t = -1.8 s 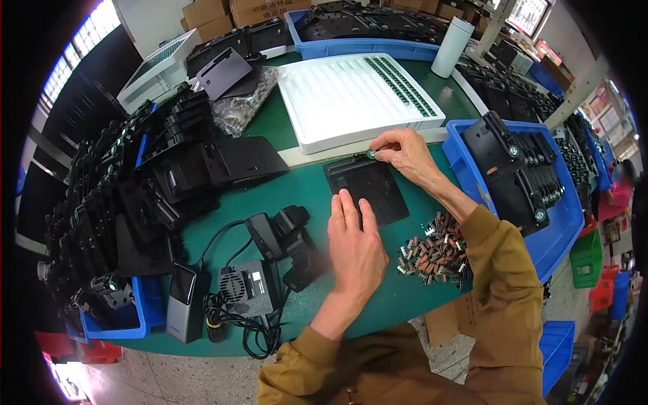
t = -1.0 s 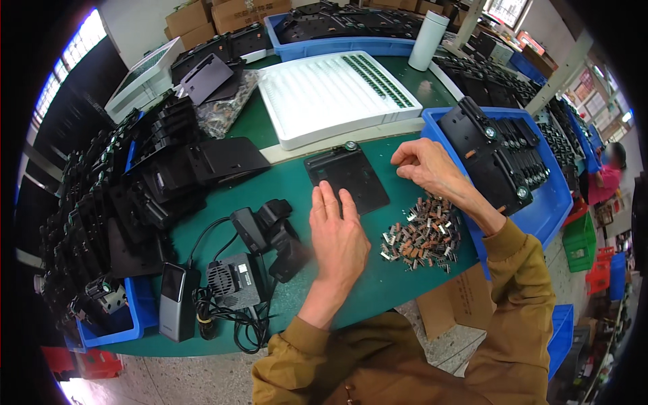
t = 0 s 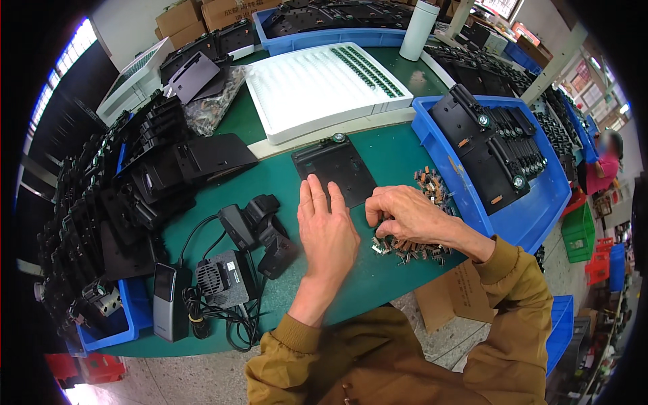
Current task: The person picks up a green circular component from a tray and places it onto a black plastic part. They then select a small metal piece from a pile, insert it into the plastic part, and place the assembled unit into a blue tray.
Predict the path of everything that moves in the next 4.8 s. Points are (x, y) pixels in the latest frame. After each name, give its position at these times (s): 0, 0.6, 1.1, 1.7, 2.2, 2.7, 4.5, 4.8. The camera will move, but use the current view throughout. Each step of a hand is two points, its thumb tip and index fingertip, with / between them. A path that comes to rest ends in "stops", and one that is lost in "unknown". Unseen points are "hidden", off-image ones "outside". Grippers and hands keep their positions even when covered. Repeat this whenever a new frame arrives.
small copper-colored metal piece: hidden (373, 192) (365, 175) (366, 161) (359, 157) stops
right hand: (380, 230)/(378, 220) (377, 199)/(369, 187) (370, 178)/(362, 168) (361, 169)/(362, 160) (362, 159)/(365, 157) stops

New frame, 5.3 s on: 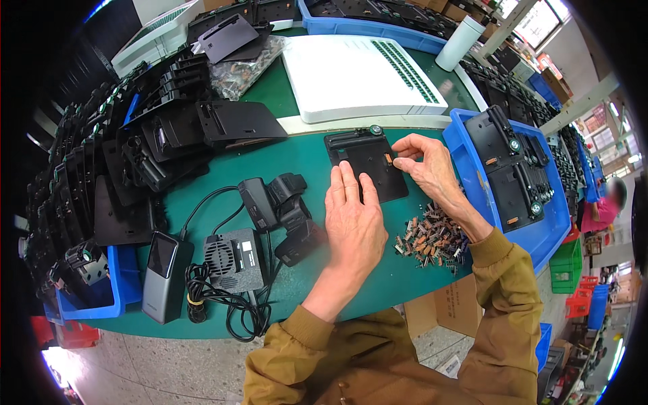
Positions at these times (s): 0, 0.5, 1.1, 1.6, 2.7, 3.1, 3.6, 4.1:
black plastic plate: (366, 165) (366, 164) (384, 154) (544, 144) (529, 155) (526, 152) (542, 151) (542, 151)
left hand: (368, 208)/(362, 174) (366, 212)/(360, 175) (390, 203)/(361, 149) (387, 208)/(350, 159) (383, 244)/(365, 197) (388, 249)/(368, 200) (392, 246)/(374, 201) (403, 231)/(387, 196)
right hand: (398, 162)/(397, 151) (383, 142)/(375, 124) (400, 134)/(395, 116) (560, 152)/(570, 136) (544, 167)/(546, 161) (540, 163)/(542, 161) (560, 135)/(562, 126) (338, 110)/(325, 82)

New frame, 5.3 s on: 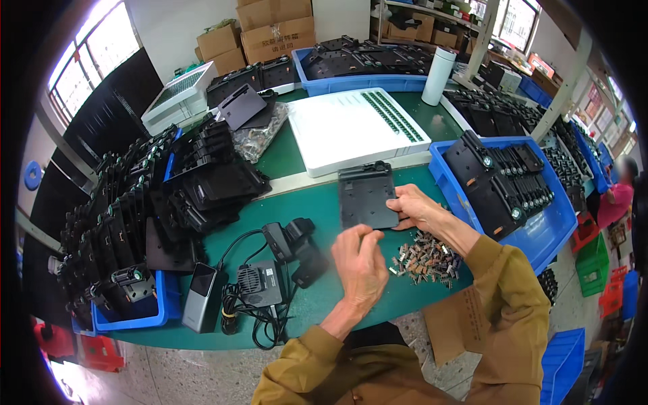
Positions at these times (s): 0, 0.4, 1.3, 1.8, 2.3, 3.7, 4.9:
green circular component: hidden hidden hidden (386, 134) (376, 178) stops
right hand: (384, 201)/(379, 204) (388, 209)/(401, 210) (404, 135)/(403, 132) (384, 139)/(384, 132) (376, 182)/(377, 175) stops

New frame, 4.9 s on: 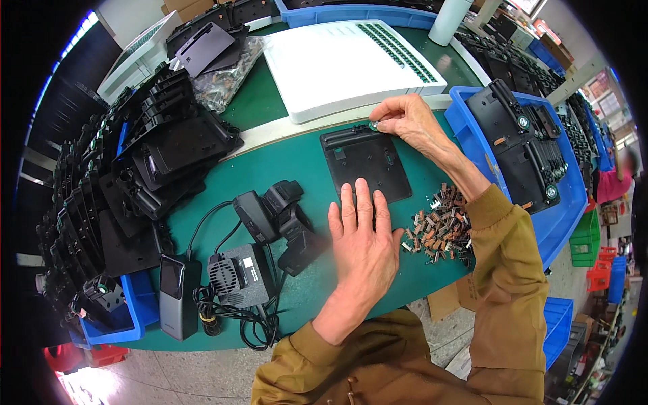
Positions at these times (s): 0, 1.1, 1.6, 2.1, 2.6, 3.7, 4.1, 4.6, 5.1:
small copper-colored metal piece: hidden hidden (423, 195) (429, 181) hidden (391, 175) (392, 162) (390, 152) (392, 151)
left hand: (397, 234)/(377, 194) (395, 231)/(378, 192) (407, 227)/(385, 191) (419, 220)/(395, 183) (398, 228)/(374, 191) (396, 230)/(378, 193) stops
right hand: (380, 127)/(374, 121) (424, 214)/(422, 210) (435, 193)/(429, 190) (435, 180)/(433, 178) (413, 182)/(403, 171) (396, 175)/(390, 169) (396, 165)/(394, 161) (395, 155)/(397, 152) (393, 156)/(398, 157)

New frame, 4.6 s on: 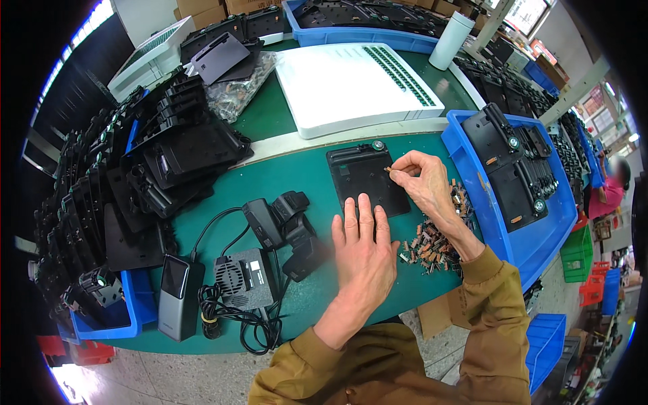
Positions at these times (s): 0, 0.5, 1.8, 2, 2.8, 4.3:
right hand: (393, 173)/(394, 171) (391, 174)/(395, 175) (398, 173)/(395, 169) (399, 174)/(396, 171) (396, 176)/(394, 171) (406, 187)/(407, 167)

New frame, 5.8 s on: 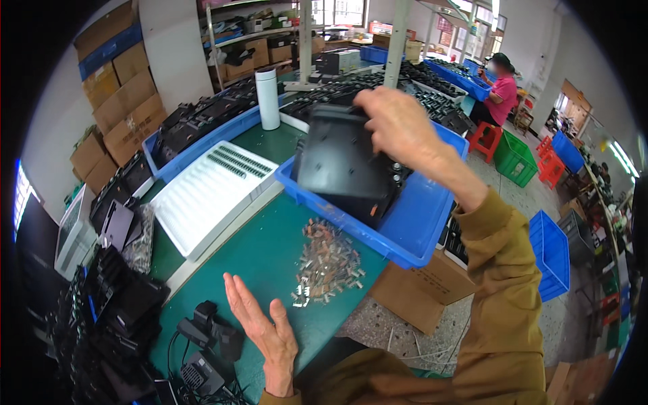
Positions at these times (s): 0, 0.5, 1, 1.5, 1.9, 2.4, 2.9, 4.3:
black plastic plate: (344, 154) (410, 135) (383, 127) (380, 129) (383, 129) (379, 125) (381, 121) hidden
left hand: (276, 300)/(235, 278) (288, 300)/(258, 281) (291, 309)/(264, 286) (300, 311)/(271, 289) (302, 313)/(274, 290) (298, 311)/(273, 288) (299, 310)/(276, 288) (322, 299)/(292, 278)
right hand: (374, 129)/(364, 109) (432, 125)/(433, 118) (404, 122)/(403, 115) (400, 123)/(398, 115) (399, 124)/(398, 117) (390, 127)/(391, 121) (376, 138)/(378, 134) (246, 192)/(238, 182)

